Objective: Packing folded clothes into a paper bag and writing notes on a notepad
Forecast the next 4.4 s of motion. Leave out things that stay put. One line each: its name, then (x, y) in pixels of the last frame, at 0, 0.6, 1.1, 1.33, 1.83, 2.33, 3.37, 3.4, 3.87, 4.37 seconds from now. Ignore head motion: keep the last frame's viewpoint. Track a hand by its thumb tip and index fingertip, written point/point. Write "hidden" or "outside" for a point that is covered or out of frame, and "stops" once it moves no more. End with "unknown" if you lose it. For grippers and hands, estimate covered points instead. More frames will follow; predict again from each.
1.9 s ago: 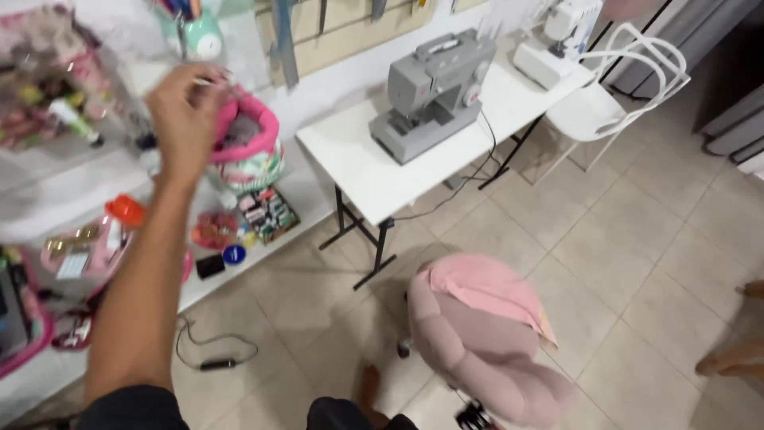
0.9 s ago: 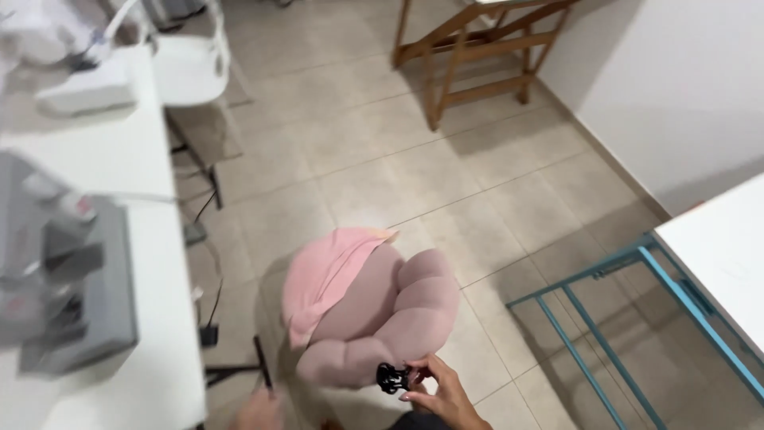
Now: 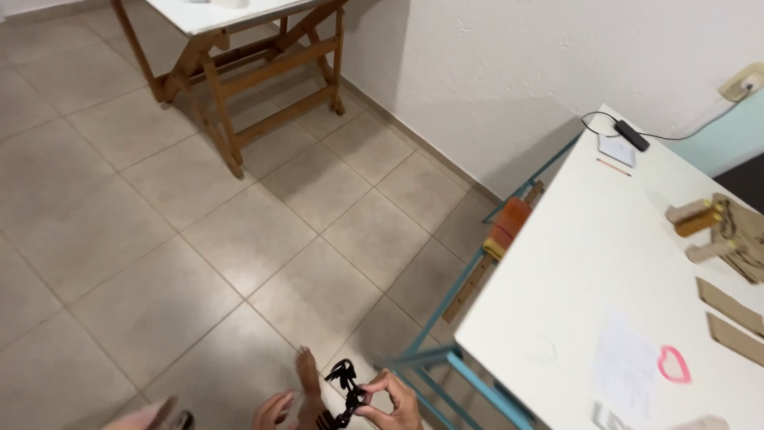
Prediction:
black hair claw clip: (343, 392) (399, 157) outside outside outside outside hidden hidden hidden hidden
small clear bottle: hidden hidden outside outside outside outside (330, 69) (327, 78) (361, 328) outside
thin black pencil: hidden outside outside outside outside hidden hidden hidden (163, 323) outside
left hand: (303, 411)/(299, 385) (349, 113)/(352, 99) (303, 24)/(301, 17) outside outside outside (348, 69)/(327, 76) (346, 78)/(326, 87) unknown
right hand: (353, 406)/(364, 384) (408, 180)/(416, 176) (357, 3)/(356, 4) outside outside outside unknown

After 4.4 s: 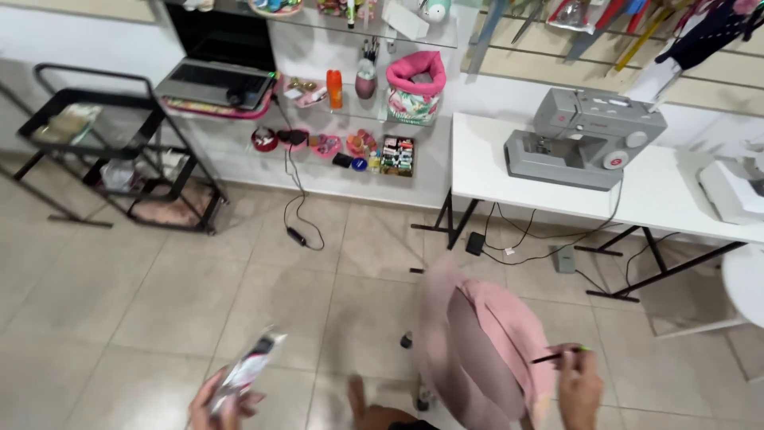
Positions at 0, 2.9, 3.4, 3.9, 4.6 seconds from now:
right hand: (568, 352)/(564, 354) outside outside unknown

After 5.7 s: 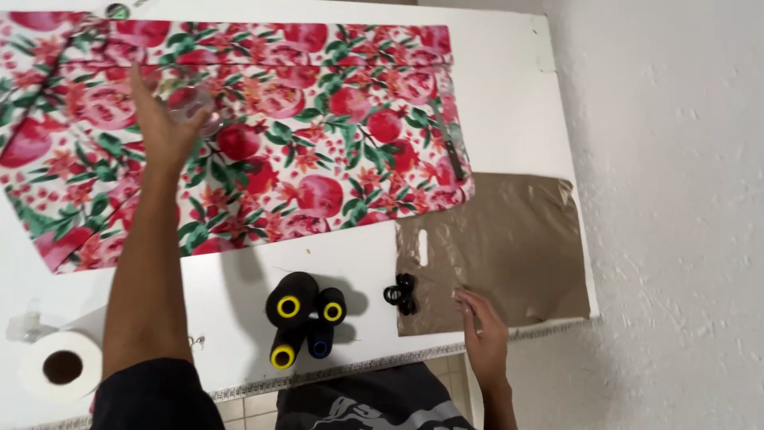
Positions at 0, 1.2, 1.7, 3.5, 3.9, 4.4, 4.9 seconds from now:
clear drinking glass: (191, 105) (409, 262) (388, 264) hidden hidden hidden hidden
brown bag with cut-out handle: (492, 253) (460, 243) (561, 236) outside outside outside outside
left hand: (212, 106)/(133, 61) (405, 278)/(367, 235) (393, 282)/(351, 237) outside outside outside outside
right hand: (465, 308)/(456, 293) (553, 284)/(594, 279) (682, 279)/(703, 283) outside outside outside outside

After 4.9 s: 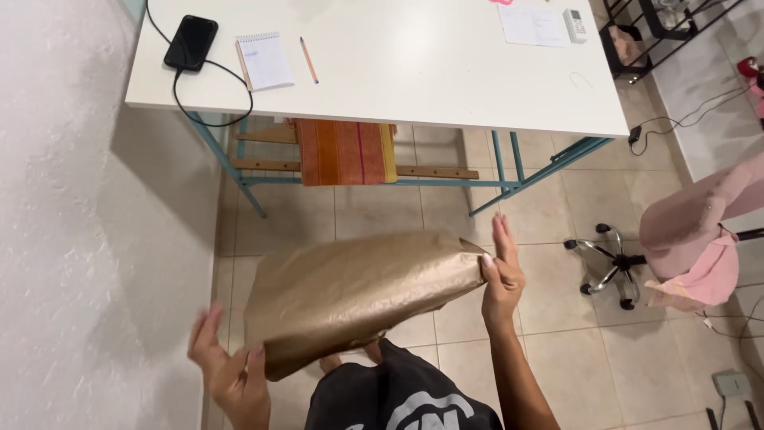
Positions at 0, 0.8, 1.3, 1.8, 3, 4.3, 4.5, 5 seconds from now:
brown bag with cut-out handle: (364, 299) (310, 229) (227, 64) outside outside stops
folded tan clothes: hidden outside outside outside outside (258, 5) outside outside
left hand: (257, 341)/(260, 349) (227, 215)/(212, 225) unknown
right hand: (484, 256)/(480, 281) (430, 185)/(445, 172) outside outside outside outside outside outside

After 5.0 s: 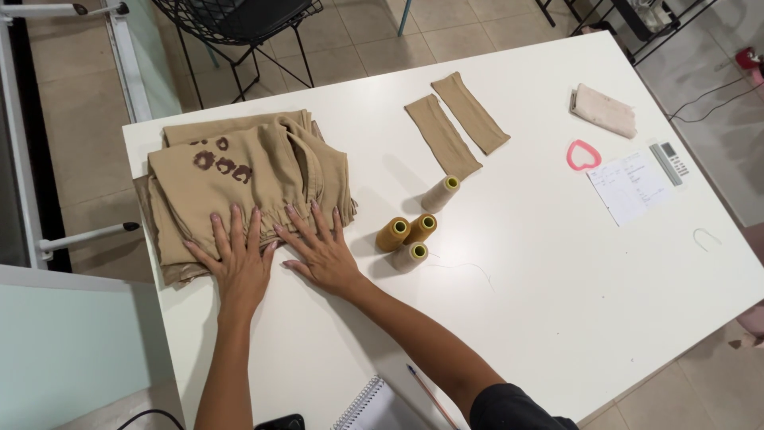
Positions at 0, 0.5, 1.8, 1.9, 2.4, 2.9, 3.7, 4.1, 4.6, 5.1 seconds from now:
white sheet of paper with notes: (630, 185) (630, 185) (630, 185) (630, 185) (630, 185) (608, 185) (506, 350) (467, 350) (456, 355) (456, 355)
orange pen with blue ends: (432, 397) (432, 397) (432, 397) (432, 397) (432, 397) (432, 397) (432, 397) (416, 396) (511, 382) (549, 369)
left hand: (275, 244)/(260, 212) (276, 248)/(256, 211) (717, 314)/(695, 274) (649, 311)/(650, 279) (700, 310)/(677, 275) (649, 217)/(647, 197) outside (436, 413)/(423, 401) (535, 427)/(513, 408) (519, 422)/(511, 400)
right hand: (283, 265)/(275, 229) (326, 314)/(311, 281) (727, 386)/(736, 362) (724, 367)/(740, 344) (693, 244)/(723, 219) (623, 207)/(648, 178) (568, 327)/(555, 317) (532, 368)/(524, 331) (511, 395)/(500, 392) (518, 378)/(513, 373)

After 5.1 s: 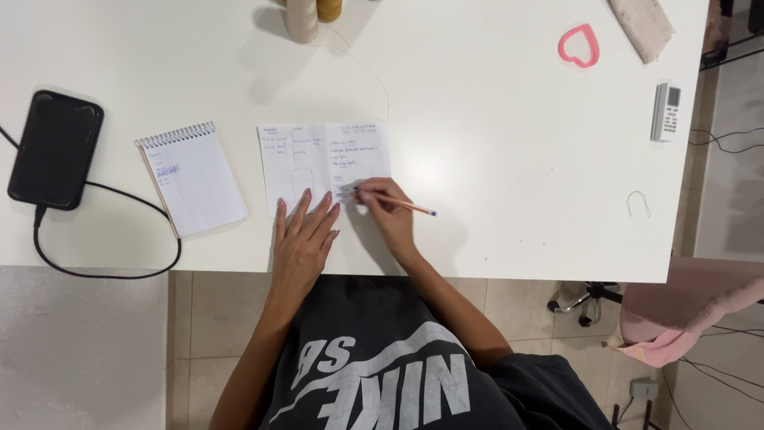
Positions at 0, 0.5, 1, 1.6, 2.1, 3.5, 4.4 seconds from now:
orange pen with blue ends: (398, 202) (378, 209) (377, 210) (381, 205) (374, 214) (372, 213) (381, 201)
right hand: (361, 192)/(360, 188) (348, 204)/(352, 203) (348, 203)/(352, 204) (348, 201)/(353, 202) (345, 205)/(350, 204) (344, 207)/(348, 208) (353, 193)/(355, 194)

